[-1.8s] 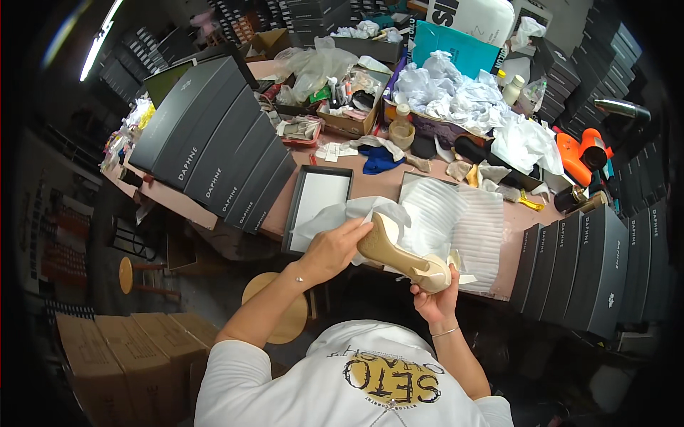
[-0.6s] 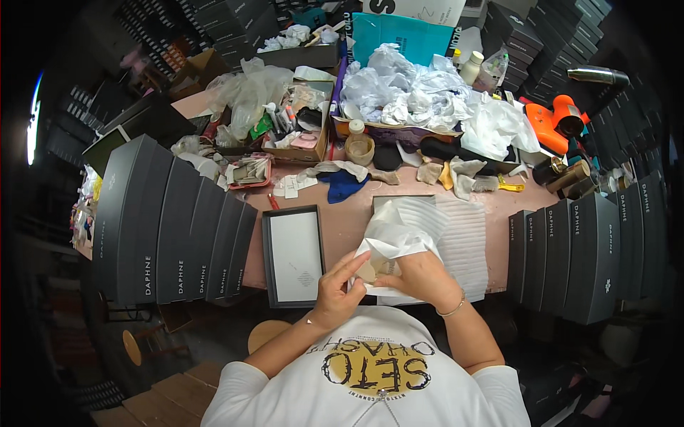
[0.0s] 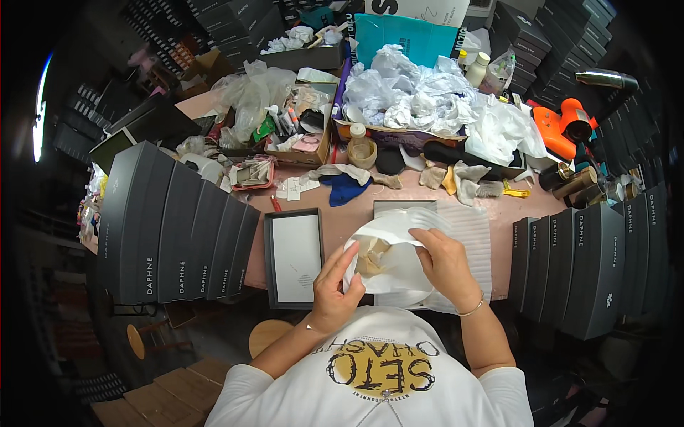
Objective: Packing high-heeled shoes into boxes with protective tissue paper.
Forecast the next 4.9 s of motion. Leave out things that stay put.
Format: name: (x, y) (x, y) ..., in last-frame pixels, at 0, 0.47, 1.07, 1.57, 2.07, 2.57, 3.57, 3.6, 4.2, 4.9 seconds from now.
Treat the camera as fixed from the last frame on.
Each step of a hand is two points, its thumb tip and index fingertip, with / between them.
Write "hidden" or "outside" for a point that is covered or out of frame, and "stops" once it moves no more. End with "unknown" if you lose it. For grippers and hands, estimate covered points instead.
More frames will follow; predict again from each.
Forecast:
white tissue shoe bag: (393, 251) (356, 258) (394, 268) (399, 238) hidden hidden hidden hidden hidden hidden
ribbed white foam sheet: (465, 240) (465, 240) (465, 240) (456, 258) (405, 242) (394, 231) hidden hidden hidden hidden
dark gray shoebox base: (406, 219) (406, 219) (406, 219) (406, 219) (406, 219) (406, 219) (553, 270) (576, 278) (611, 265) (611, 265)
dark gray DAPHNE shoebox lid: (294, 256) (294, 256) (294, 256) (294, 256) (295, 255) (447, 239) (614, 251) (622, 261) (637, 267) (637, 267)
dark gray DAPHNE shoebox lid: (118, 219) (118, 219) (118, 219) (118, 219) (118, 219) (118, 219) (118, 219) (118, 219) (118, 219) (192, 233)
dark gray shoebox base: (150, 224) (150, 224) (150, 224) (150, 224) (150, 224) (150, 224) (150, 224) (150, 224) (150, 224) (224, 306)
left hand: (356, 276)/(356, 243) (319, 266)/(343, 266) (374, 243)/(379, 233) (412, 255)/(399, 241) (324, 272)/(319, 262) (404, 275)/(407, 260) (550, 299)/(552, 255) (575, 303)/(577, 257) (293, 304)/(276, 283) (179, 302)/(166, 278)
right hand: (416, 251)/(413, 225) (336, 290)/(316, 282) (414, 310)/(424, 275) (415, 299)/(421, 275) (385, 282)/(394, 251) (470, 257)/(456, 250) (628, 312)/(636, 275) (647, 307)/(650, 279) (413, 349)/(405, 315) (246, 272)/(253, 217)

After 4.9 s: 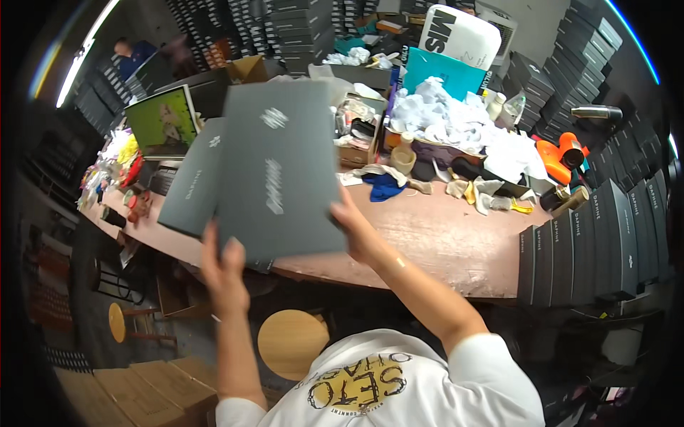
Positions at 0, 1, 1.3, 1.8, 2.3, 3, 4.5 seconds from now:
dark gray DAPHNE shoebox lid: (280, 169) (373, 234) (374, 224) stops
dark gray shoebox base: (280, 259) (445, 250) (456, 242) (476, 220) stops
ribbed white foam sheet: hidden (445, 247) (450, 241) (394, 235) (398, 231) (390, 231) (404, 229)
small clear plastic packet: hidden hidden hidden (442, 232) (454, 251) (406, 252) (424, 254)
white tissue shoe bag: hidden hidden hidden (445, 255) (445, 255) (443, 247) (503, 247)
left hand: (233, 243)/(216, 220) (350, 235)/(335, 218) (449, 319)/(454, 312) (405, 252)/(400, 239) (430, 231)/(431, 234) (403, 243)/(409, 243) (416, 254)/(408, 239)
right hand: (334, 210)/(329, 177) (445, 277)/(453, 255) (442, 262)/(445, 256) (445, 247)/(452, 231) (459, 254)/(455, 242) (430, 276)/(434, 271) (443, 298)/(435, 287)

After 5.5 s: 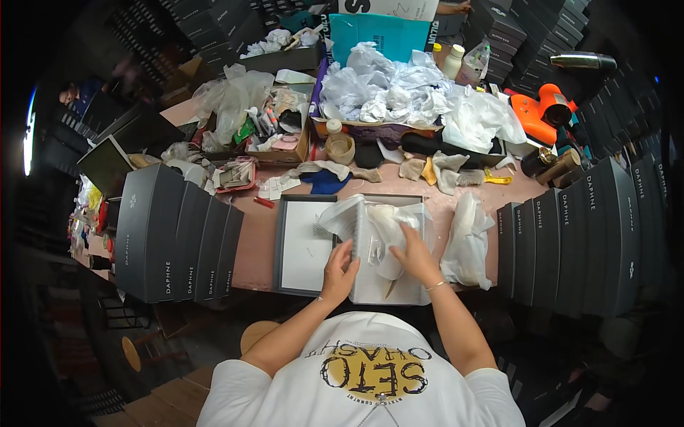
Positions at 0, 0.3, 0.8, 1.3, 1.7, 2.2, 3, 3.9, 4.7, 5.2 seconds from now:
cream high-heeled shoe with bow: (389, 251) (398, 246) (383, 234) (413, 236) (451, 234) (384, 283) (375, 276) (380, 280) (365, 285) (361, 286)
white tissue shoe bag: (389, 231) (390, 224) (379, 201) (407, 205) (390, 203) (402, 234) stops
left hand: (356, 260)/(350, 241) (362, 250)/(360, 239) (381, 229)/(380, 218) (366, 204)/(379, 204) (304, 144)/(321, 154) (393, 264)/(410, 286) (370, 276)/(379, 269) (379, 283)/(384, 273) (362, 283)/(367, 276) (359, 284)/(367, 275)
right hand: (398, 245)/(405, 223) (401, 231)/(407, 202) (384, 277)/(393, 252) (417, 285)/(423, 268) (454, 275)/(458, 260) (439, 273)/(428, 258) (372, 258)/(373, 247) (383, 275)/(384, 253) (370, 274)/(368, 249) (369, 282)/(364, 256)

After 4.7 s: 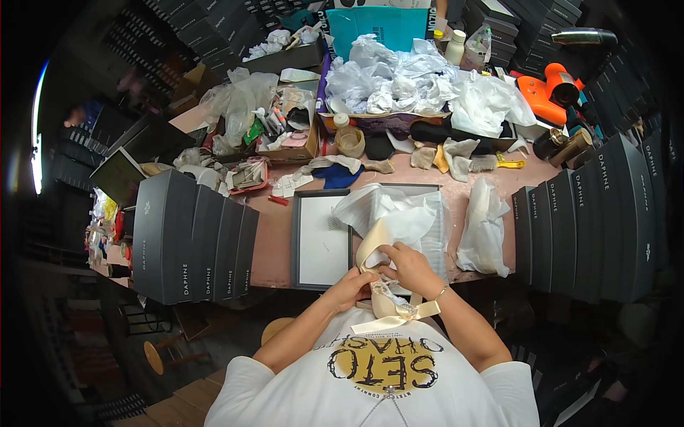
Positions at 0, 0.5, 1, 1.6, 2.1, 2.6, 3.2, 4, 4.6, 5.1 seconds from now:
cream high-heeled shoe with bow: (379, 278) (372, 275) (367, 264) (367, 270) (363, 266) (368, 280) (358, 278) (363, 266) (351, 267) (365, 268)
crumpled paper wad: (374, 258) (373, 262) (400, 249) (405, 220) stops
white foam toe insert: hidden hidden (365, 250) (383, 233) (398, 218) (398, 218) (398, 218) (398, 218) (407, 227) (362, 256)
left hand: (375, 277)/(381, 269) (373, 277)/(380, 268) (365, 268)/(371, 255) (352, 253)/(371, 254) (336, 246)/(367, 243) (344, 222)/(354, 227) (338, 221)/(350, 214) (338, 260)/(363, 254) (335, 251)/(367, 249) (357, 261)/(371, 264)
right hand: (384, 267)/(379, 242) (383, 274)/(377, 249) (399, 267)/(394, 244) (367, 260)/(366, 254) (370, 259)/(373, 244) (332, 265)/(341, 245) (331, 275)/(335, 244) (346, 265)/(347, 248) (404, 227)/(405, 224) (410, 258)/(416, 231)

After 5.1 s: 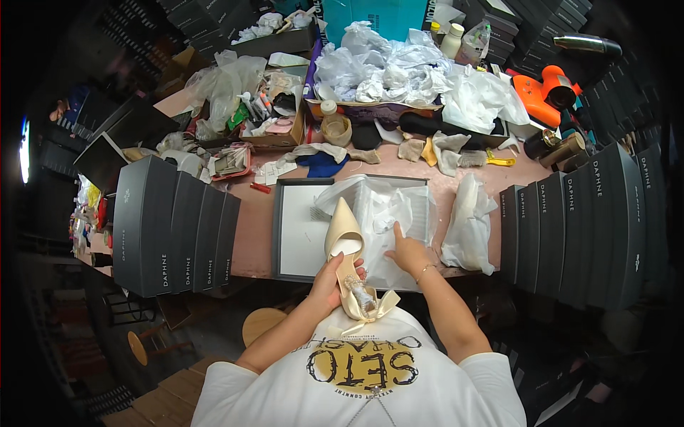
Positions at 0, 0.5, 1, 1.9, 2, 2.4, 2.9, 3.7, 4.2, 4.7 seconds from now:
cream high-heeled shoe with bow: (348, 265) (355, 264) (347, 268) (381, 264) (377, 262) (315, 208) (297, 211) stops
cream high-heeled shoe with bow: (469, 224) (469, 224) (469, 224) (469, 224) (469, 224) (468, 218) (371, 240) (422, 214) (436, 223) (351, 271)
white tissue shoe bag: (469, 227) (469, 227) (469, 227) (469, 227) (469, 227) (468, 222) (377, 230) (351, 230) (400, 256) (388, 227)
crumpled paper wad: (395, 210) (365, 251) hidden hidden hidden hidden hidden hidden hidden hidden
crumpled paper wad: hidden hidden hidden hidden hidden hidden hidden (441, 221) (466, 231) (353, 246)
left hand: (340, 253)/(354, 256) (344, 244)/(364, 247) (334, 254)/(357, 259) (365, 248)/(380, 255) (358, 247)/(373, 256) (328, 216)/(305, 192) (352, 232)/(355, 222) (280, 218)/(303, 212) (382, 249)/(386, 236) (336, 234)/(370, 237)
right hand: (394, 251)/(401, 224) (375, 256)/(375, 246) (395, 224)/(390, 216) (377, 235)/(399, 207) (374, 244)/(393, 208) (460, 242)/(469, 241) (403, 223)/(412, 196) (436, 226)/(446, 216) (461, 238)/(463, 222) (364, 258)/(365, 239)

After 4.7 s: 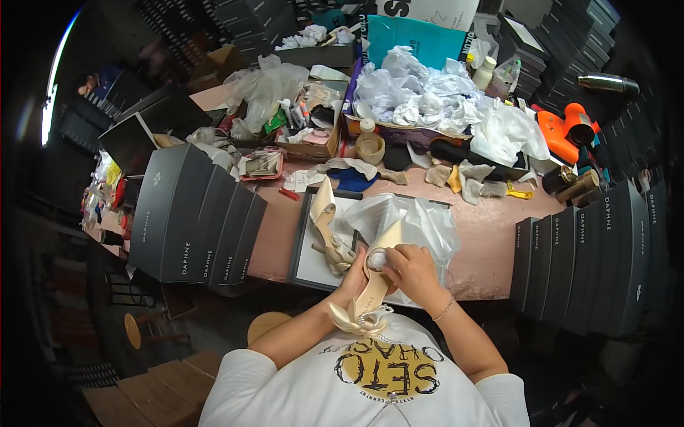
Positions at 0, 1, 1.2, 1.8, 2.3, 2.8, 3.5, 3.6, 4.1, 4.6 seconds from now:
cream high-heeled shoe with bow: (373, 283) (370, 280) (371, 276) (370, 280) (373, 280) (363, 286) (367, 276) (370, 276) (360, 276) (372, 278)
crumpled paper wad: (377, 259) (416, 247) hidden hidden hidden hidden hidden hidden hidden hidden
white foam toe insert: hidden (365, 263) (367, 261) (412, 249) (395, 233) (395, 233) (395, 233) (395, 233) (391, 232) (377, 264)
left hand: (361, 247)/(393, 254) (352, 258)/(375, 261) (349, 255)/(377, 259) (350, 257)/(373, 260) (350, 256)/(372, 257) (340, 226)/(346, 229) (343, 241)/(365, 239) (348, 245)/(367, 241) (335, 244)/(364, 247) (357, 251)/(377, 252)
right hand: (386, 272)/(390, 254) (398, 263)/(401, 248) (409, 240)/(410, 226) (409, 263)/(409, 255) (349, 254)/(360, 260) (332, 259)/(338, 244) (344, 267)/(355, 257) (346, 259)/(359, 254) (389, 245)/(389, 229) (385, 268)/(386, 248)

